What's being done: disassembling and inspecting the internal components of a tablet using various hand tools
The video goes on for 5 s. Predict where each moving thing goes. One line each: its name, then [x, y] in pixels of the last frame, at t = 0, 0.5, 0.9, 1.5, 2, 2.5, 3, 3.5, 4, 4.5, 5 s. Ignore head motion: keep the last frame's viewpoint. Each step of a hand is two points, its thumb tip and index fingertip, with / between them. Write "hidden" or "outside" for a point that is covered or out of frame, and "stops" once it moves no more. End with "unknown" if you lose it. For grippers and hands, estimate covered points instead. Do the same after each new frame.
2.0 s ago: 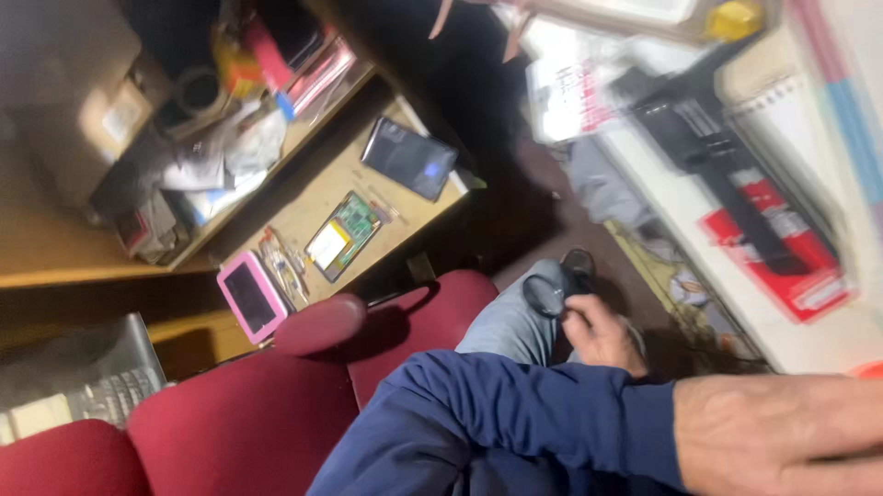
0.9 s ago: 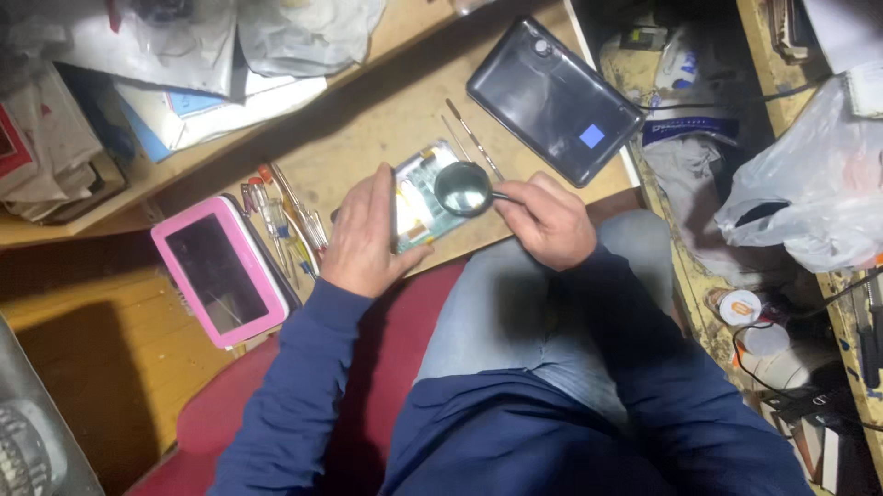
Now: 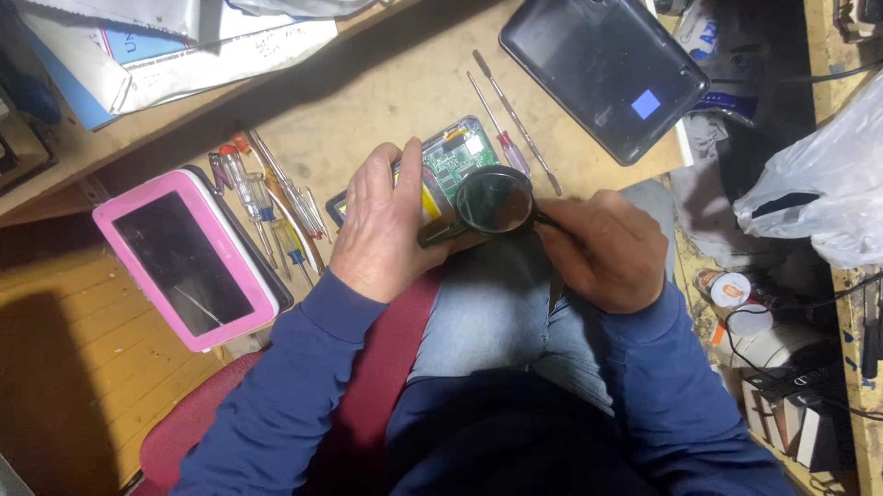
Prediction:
black magnifying glass: [495, 200] [500, 198] [567, 159] [537, 174] [515, 193] [510, 196] [504, 192] [503, 182] [497, 179] [496, 176] [504, 171]
left hand: [452, 256]/[415, 142] [452, 254]/[419, 142] [452, 252]/[419, 143] [448, 252]/[422, 143] [460, 241]/[424, 139] [462, 240]/[422, 139] [457, 242]/[421, 139] [458, 240]/[422, 139] [452, 241]/[422, 140] [446, 241]/[422, 142] [443, 243]/[421, 142]
right hand: [539, 224]/[538, 203] [542, 221]/[542, 203] [600, 186]/[605, 176] [576, 194]/[574, 183] [555, 218]/[563, 200] [549, 221]/[559, 203] [548, 217]/[553, 198] [545, 210]/[552, 189] [543, 207]/[550, 183] [540, 205]/[547, 179] [549, 198]/[556, 176]

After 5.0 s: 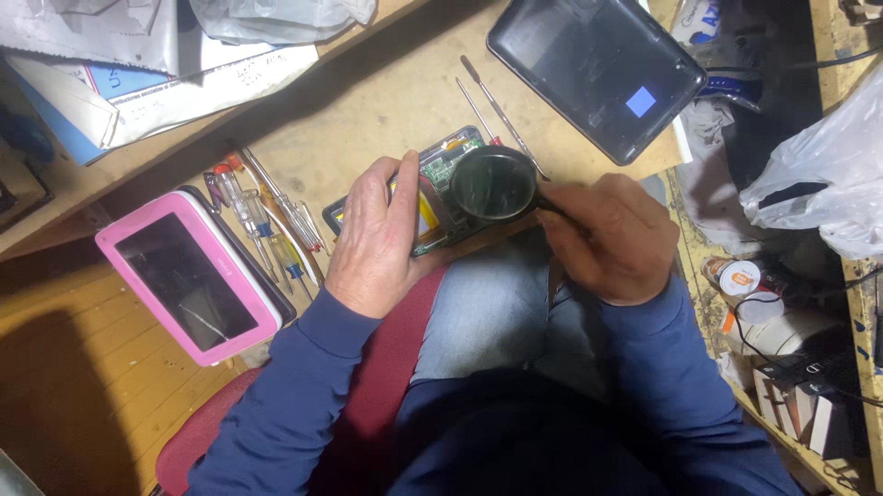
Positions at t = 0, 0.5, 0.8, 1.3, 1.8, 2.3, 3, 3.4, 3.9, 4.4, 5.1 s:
black magnifying glass: [495, 185] [584, 165] [597, 161] [585, 167] [578, 158] [582, 160] [406, 122] [367, 133] stops
purple-handled screwdriver with red collar: [491, 135] [491, 135] [491, 135] [491, 135] [491, 135] [491, 135] [491, 135] [491, 135] [491, 135] [500, 149] [555, 143]
left hand: [441, 252]/[412, 155] [453, 251]/[411, 153] [452, 253]/[412, 154] [450, 250]/[416, 157] [445, 252]/[415, 156] [445, 255]/[416, 157] [452, 255]/[416, 166] [452, 260]/[416, 170] [452, 258]/[414, 166] [484, 246]/[435, 140] [489, 241]/[435, 146]
right hand: [543, 209]/[548, 188] [624, 188]/[630, 177] [636, 188]/[644, 175] [627, 193]/[634, 179] [615, 181]/[623, 169] [620, 184]/[628, 170] [446, 123]/[443, 104] [397, 127]/[407, 110] [514, 178]/[521, 161] [509, 163]/[529, 159] [573, 145]/[580, 126]

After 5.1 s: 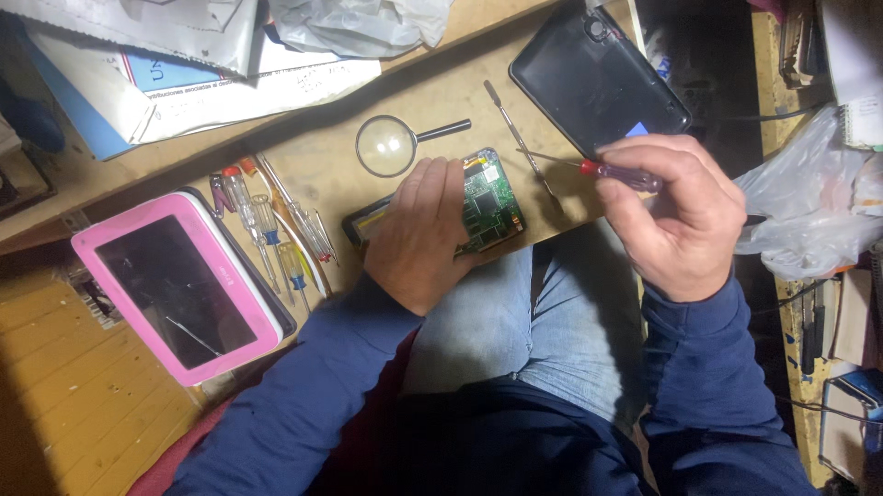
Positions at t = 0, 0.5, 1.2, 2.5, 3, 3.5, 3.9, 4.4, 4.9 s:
purple-handled screwdriver with red collar: [593, 168] [561, 151] [534, 153] [529, 154] [529, 155] [500, 164] [517, 156] [466, 231] [243, 347]
left hand: [503, 257]/[462, 163] [486, 255]/[456, 166] [489, 254]/[452, 165] [474, 255]/[452, 161] [474, 255]/[452, 161] [480, 261]/[455, 167] [482, 272]/[454, 177] [447, 261]/[468, 221] [218, 323]/[259, 302]
right hand: [609, 171]/[616, 155] [566, 152]/[571, 139] [534, 155]/[543, 143] [535, 147]/[538, 134] [532, 148]/[534, 138] [499, 173]/[497, 162] [538, 167]/[526, 143] [472, 230]/[479, 229] [338, 277]/[343, 260]

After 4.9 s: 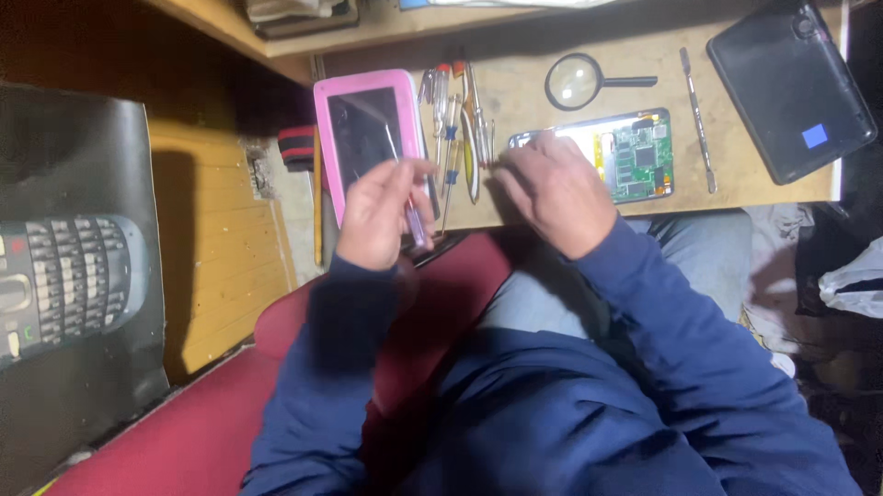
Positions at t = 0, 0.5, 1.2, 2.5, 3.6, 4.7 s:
purple-handled screwdriver with red collar: [408, 204] [396, 185] [386, 138] [439, 184] [435, 180] hidden
blue and clear yellowish screwdriver: [451, 174] [451, 174] [466, 154] [458, 183] [452, 179] hidden
yellow and white utility knife: [470, 149] [471, 143] [474, 119] stops
left hand: [409, 168]/[437, 170] [412, 173]/[423, 151] [398, 151]/[420, 135] [450, 155]/[457, 152] [458, 163]/[455, 174] [456, 167]/[463, 152]
right hand: [497, 177]/[504, 167] [485, 179]/[496, 171] [464, 174]/[457, 162] [468, 175]/[452, 172] [451, 180]/[437, 172] [447, 169]/[436, 161]

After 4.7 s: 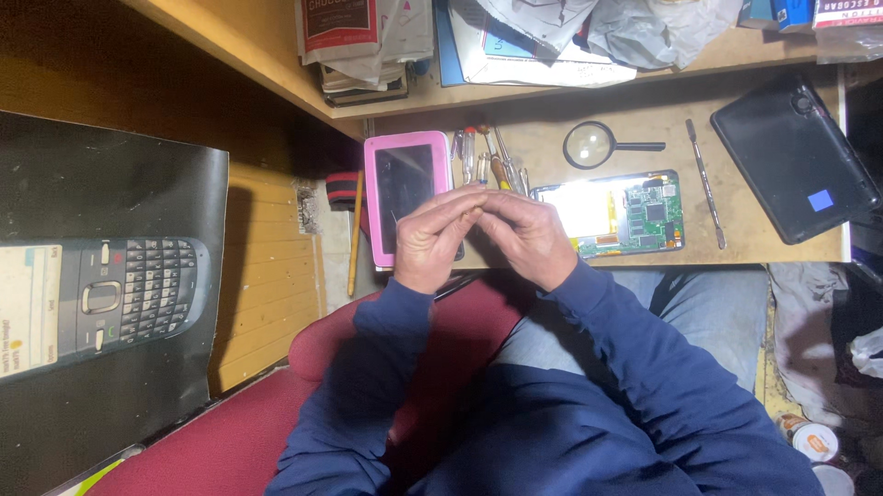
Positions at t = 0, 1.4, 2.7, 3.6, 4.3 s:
purple-handled screwdriver with red collar: hidden [443, 218] [415, 211] [408, 205] hidden
blue and clear yellowish screwdriver: hidden [464, 211] [440, 217] [434, 211] [448, 210]
blue and clear small screwdriver: [481, 171] [481, 171] [481, 171] [481, 178] [458, 209]
left hand: [480, 211]/[486, 199] [448, 200]/[458, 196] [409, 181]/[427, 181] [406, 181]/[424, 182] [441, 198]/[450, 192]
right hand: [472, 212]/[463, 205] [471, 220]/[471, 207] [520, 165]/[509, 153] [494, 177]/[483, 171] [463, 212]/[452, 204]

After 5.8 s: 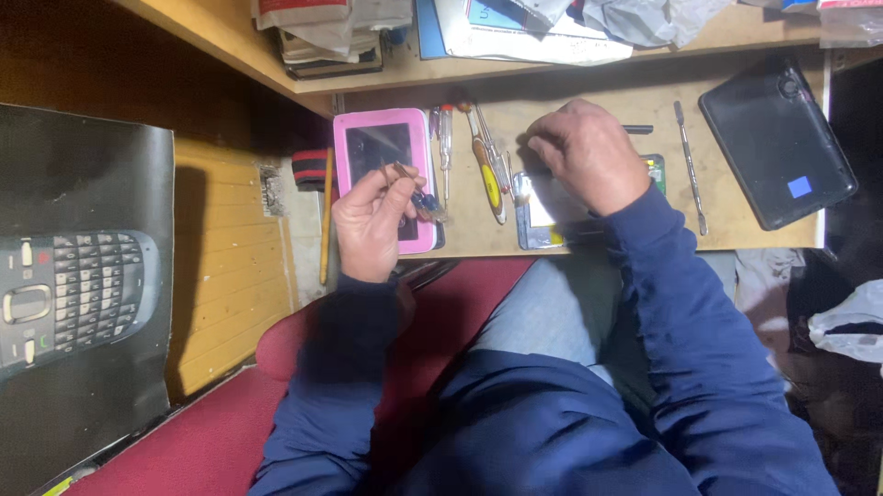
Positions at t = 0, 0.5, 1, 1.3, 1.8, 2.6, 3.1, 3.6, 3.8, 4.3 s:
black magnifying glass: [581, 121] [581, 121] [581, 121] [581, 121] [581, 121] [574, 125] [592, 114] [467, 220] [453, 221] [450, 232]
purple-handled screwdriver with red collar: [404, 197] [395, 197] [385, 192] [390, 191] [386, 194] [400, 194] [415, 206] hidden hidden hidden
blue and clear small screwdriver: [426, 201] [419, 202] [410, 195] [413, 195] [411, 199] [423, 199] [428, 211] hidden hidden hidden
left hand: [414, 179]/[419, 173] [408, 178]/[412, 168] [400, 173]/[404, 163] [399, 172]/[403, 162] [390, 175]/[390, 168] [406, 173]/[412, 171] [431, 186]/[430, 180] [434, 196]/[433, 185] [436, 202]/[436, 187] [438, 202]/[438, 193]
right hand: [532, 140]/[530, 135] [542, 143]/[541, 137] [531, 149]/[525, 140] [476, 195]/[482, 195] [567, 189]/[567, 174] [626, 120]/[616, 116] [627, 127]/[629, 120] [523, 228]/[523, 208] [511, 231]/[509, 214] [511, 240]/[509, 222]

